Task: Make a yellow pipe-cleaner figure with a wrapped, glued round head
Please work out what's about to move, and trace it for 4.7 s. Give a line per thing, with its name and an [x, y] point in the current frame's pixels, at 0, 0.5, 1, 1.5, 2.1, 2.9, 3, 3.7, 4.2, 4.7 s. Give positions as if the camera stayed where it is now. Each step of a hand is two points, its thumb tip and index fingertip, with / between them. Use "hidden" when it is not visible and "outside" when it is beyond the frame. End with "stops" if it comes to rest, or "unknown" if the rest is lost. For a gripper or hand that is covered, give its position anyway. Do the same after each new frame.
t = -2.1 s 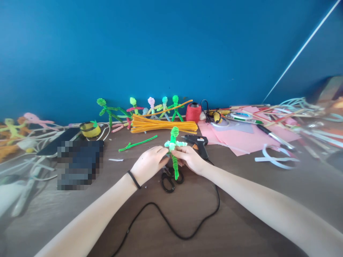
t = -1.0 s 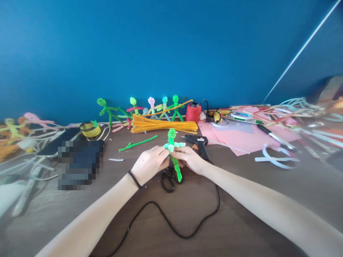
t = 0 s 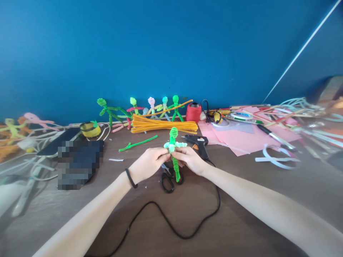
left hand: [170, 155]/[168, 163] [170, 156]/[170, 165] [168, 161]/[169, 164] [170, 157]/[170, 162] [168, 155]/[167, 164] [168, 155]/[169, 163] [168, 155]/[170, 163] [169, 155]/[169, 153] [170, 155]/[170, 156] [173, 155]/[169, 157]
right hand: [171, 153]/[173, 161] [170, 156]/[172, 164] [169, 159]/[172, 166] [170, 155]/[172, 164] [169, 155]/[171, 163] [170, 154]/[173, 163] [170, 153]/[173, 162] [172, 150]/[171, 150] stops

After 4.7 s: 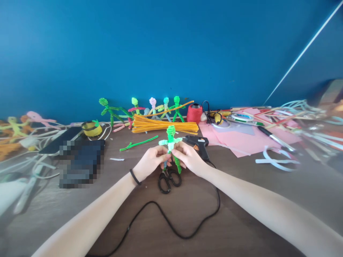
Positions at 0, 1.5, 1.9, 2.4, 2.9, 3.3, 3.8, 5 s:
left hand: [174, 156]/[170, 157] [174, 156]/[170, 161] [170, 150]/[170, 154] [170, 150]/[168, 155] [168, 147]/[170, 146] [167, 144]/[166, 148] [166, 145]/[166, 150] [167, 150]/[170, 150]
right hand: [172, 150]/[174, 152] [170, 152]/[172, 151] [171, 152]/[173, 148] [170, 155]/[173, 153] [169, 156]/[168, 147] [168, 158]/[165, 145] [169, 158]/[171, 141] [170, 153]/[170, 144]

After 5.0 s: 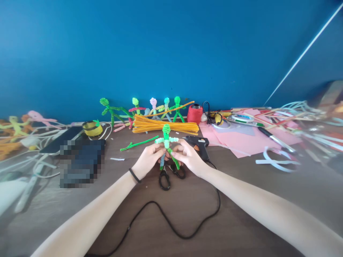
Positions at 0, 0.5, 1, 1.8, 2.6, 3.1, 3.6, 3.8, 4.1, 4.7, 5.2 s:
green pipe-cleaner figure with mint torso and grey leg: [167, 146] [167, 146] [166, 146] [166, 147] [166, 147] [165, 148] [163, 147] [161, 145] [135, 122] [111, 107] [116, 111]
left hand: [168, 150]/[170, 150] [169, 147]/[169, 148] [169, 149]/[169, 148] [166, 150]/[167, 152] [166, 150]/[169, 148] [161, 143]/[163, 145] [167, 152]/[167, 148] [164, 148]/[164, 146] [143, 128]/[139, 126] [115, 112]/[113, 109] [119, 117]/[119, 115]
right hand: [171, 153]/[171, 144] [171, 154]/[169, 144] [170, 160]/[168, 145] [174, 155]/[168, 146] [171, 159]/[167, 145] [172, 159]/[166, 142] [171, 159]/[166, 142] [171, 156]/[166, 144] [170, 157]/[168, 148] [172, 154]/[169, 150] [171, 153]/[168, 150]

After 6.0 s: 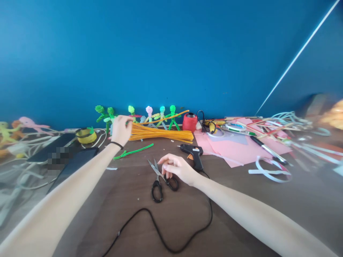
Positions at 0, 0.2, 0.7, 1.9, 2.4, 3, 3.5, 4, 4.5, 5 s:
small bunch of yellow pipe cleaners: hidden hidden [159, 129] [169, 163] [170, 167] [165, 169] [165, 168] [165, 169] [167, 166] [170, 159]
left hand: [131, 123]/[134, 121] [159, 138]/[161, 133] [157, 131]/[158, 131] [175, 167]/[170, 168] [171, 164]/[177, 172] [168, 164]/[168, 170] [169, 163]/[172, 169] [168, 163]/[174, 170] [170, 165]/[175, 172] [165, 167]/[168, 166]
right hand: [163, 167]/[160, 166] [164, 168]/[161, 166] [167, 168]/[162, 166] [171, 158]/[163, 157] [170, 159]/[163, 158] [168, 161]/[163, 164] [168, 164]/[164, 167] [168, 165]/[161, 165] [169, 163]/[165, 166] [172, 159]/[169, 158]

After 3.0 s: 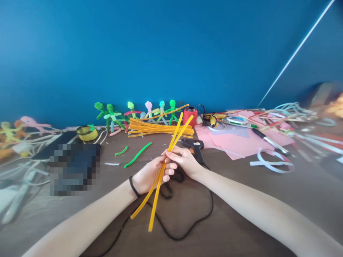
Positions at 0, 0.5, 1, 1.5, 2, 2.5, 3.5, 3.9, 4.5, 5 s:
small bunch of yellow pipe cleaners: [165, 161] [165, 161] [165, 161] [166, 158] [170, 151] [167, 154] [163, 149] stops
left hand: [168, 156]/[167, 162] [168, 156]/[172, 161] [168, 156]/[174, 162] [169, 157]/[175, 164] [164, 159]/[167, 158] [161, 152]/[162, 150] [164, 155]/[158, 146] [165, 157]/[166, 145] [165, 157]/[167, 149] [165, 156]/[167, 158]
right hand: [167, 154]/[163, 156] [168, 157]/[164, 159] [167, 158]/[161, 157] [169, 156]/[165, 158] [172, 151]/[169, 151] [170, 153]/[166, 155] [168, 159]/[165, 164] [167, 160]/[165, 166] [167, 163]/[164, 168] [167, 163]/[163, 168]

